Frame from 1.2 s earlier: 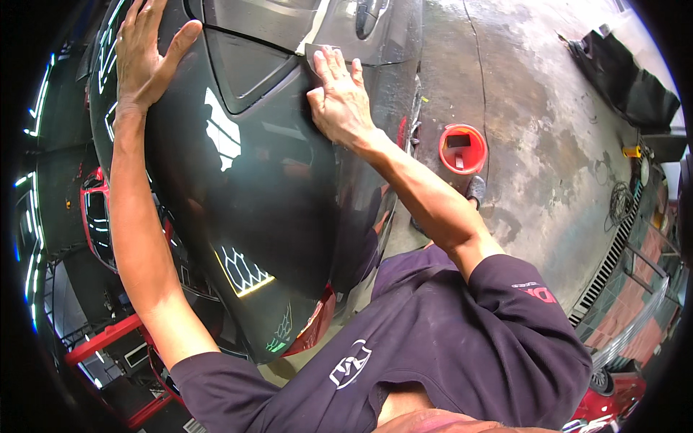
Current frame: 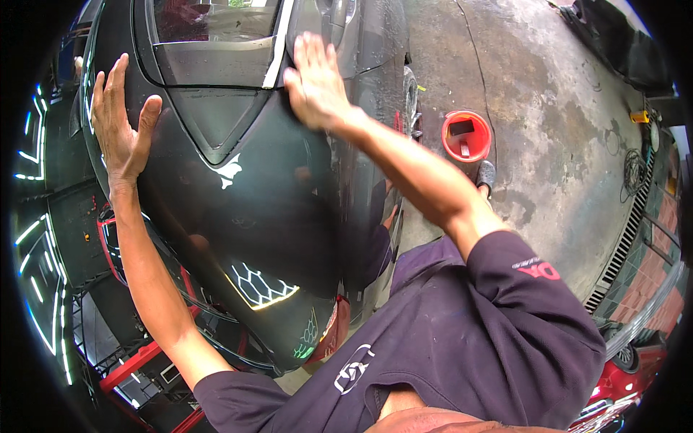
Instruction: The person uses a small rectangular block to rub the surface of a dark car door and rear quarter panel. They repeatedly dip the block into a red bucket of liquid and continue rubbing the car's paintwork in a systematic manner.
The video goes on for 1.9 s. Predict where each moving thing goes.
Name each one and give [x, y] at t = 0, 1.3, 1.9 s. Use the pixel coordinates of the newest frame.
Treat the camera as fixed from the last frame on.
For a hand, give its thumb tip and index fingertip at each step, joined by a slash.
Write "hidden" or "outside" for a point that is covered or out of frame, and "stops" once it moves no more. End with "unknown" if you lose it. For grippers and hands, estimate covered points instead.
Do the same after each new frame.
small grey rectangular sanding block: [309, 51] [295, 80] [305, 59]
right hand: [286, 75]/[301, 41] [297, 111]/[295, 71] [274, 82]/[302, 46]

